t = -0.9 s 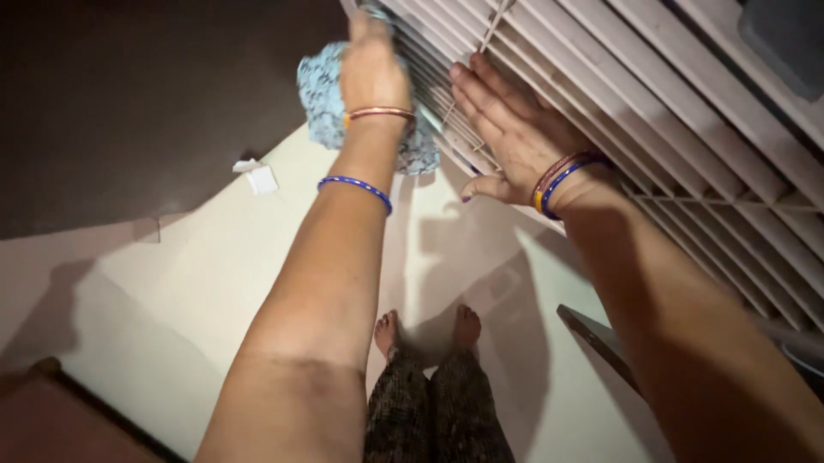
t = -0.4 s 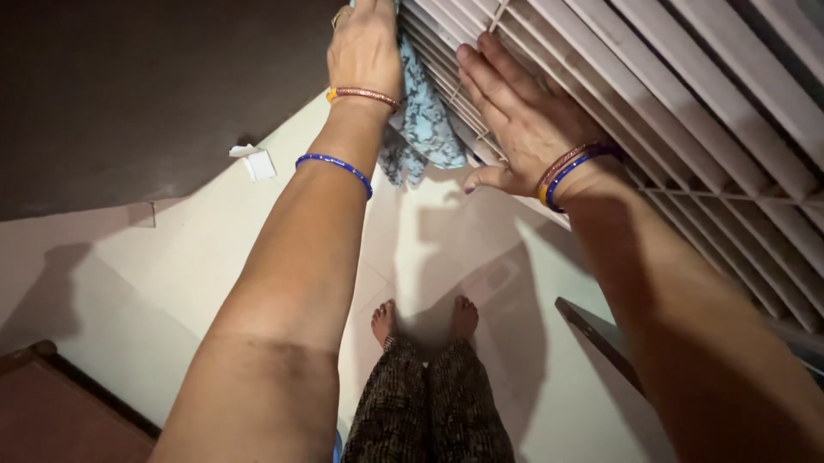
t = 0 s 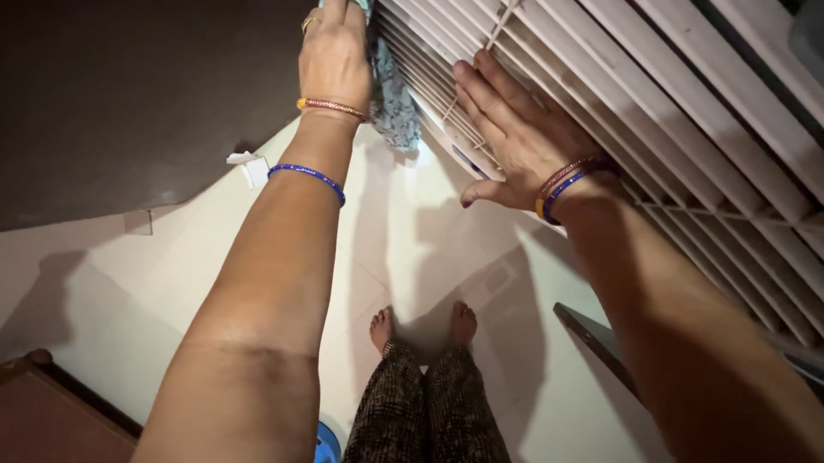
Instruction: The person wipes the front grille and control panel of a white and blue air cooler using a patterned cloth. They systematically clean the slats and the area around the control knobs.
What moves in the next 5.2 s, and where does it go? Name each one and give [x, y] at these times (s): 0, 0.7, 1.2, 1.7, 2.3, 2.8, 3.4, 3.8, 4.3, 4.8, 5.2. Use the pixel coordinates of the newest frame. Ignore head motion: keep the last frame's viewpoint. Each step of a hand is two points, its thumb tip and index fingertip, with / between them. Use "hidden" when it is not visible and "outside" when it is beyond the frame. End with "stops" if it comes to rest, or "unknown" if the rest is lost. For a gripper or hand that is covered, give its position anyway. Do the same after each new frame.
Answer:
light blue patterned cloth: [389, 90] [379, 99] [341, 80] [419, 194] [465, 272] [551, 214] [585, 187] [572, 170] [521, 206] [503, 214] [391, 216]
left hand: [351, 35]/[359, 15] [351, 43]/[350, 21] [388, 52]/[389, 28] [400, 231]/[415, 218] unknown
right hand: [467, 197]/[461, 86] [461, 199]/[458, 81] [460, 206]/[459, 91] [449, 192]/[460, 94] [489, 273]/[481, 263] [730, 184]/[699, 157] [701, 181]/[683, 132] [656, 189]/[645, 148] [603, 215]/[618, 173] [546, 234]/[564, 205] [444, 230]/[458, 209]

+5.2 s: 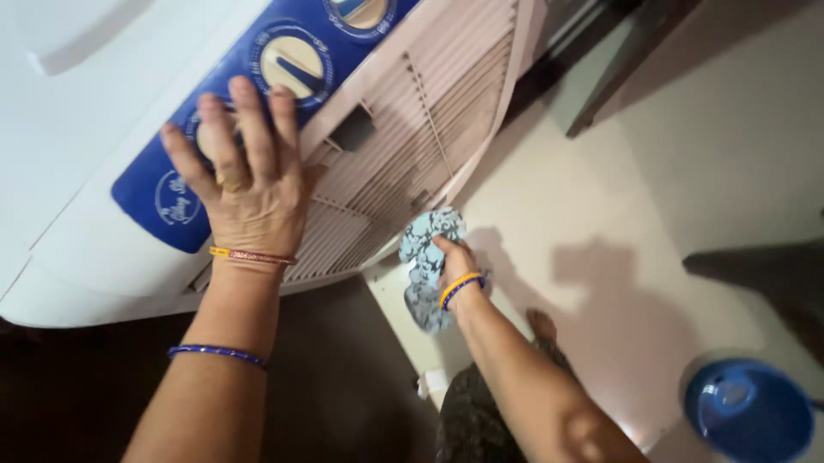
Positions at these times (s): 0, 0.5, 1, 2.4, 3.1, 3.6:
light blue patterned cloth: [427, 261] [407, 226] [398, 207] [412, 192] [430, 210] [411, 227]
left hand: [276, 156]/[257, 101] [303, 154]/[281, 93] [314, 165]/[320, 102] [319, 150]/[328, 99] [345, 167]/[356, 127] [342, 139]/[360, 103]
right hand: [435, 234]/[428, 227] [417, 202]/[416, 199] [406, 186]/[407, 182] [390, 197]/[396, 190] [398, 210]/[378, 183] [377, 224]/[361, 197]

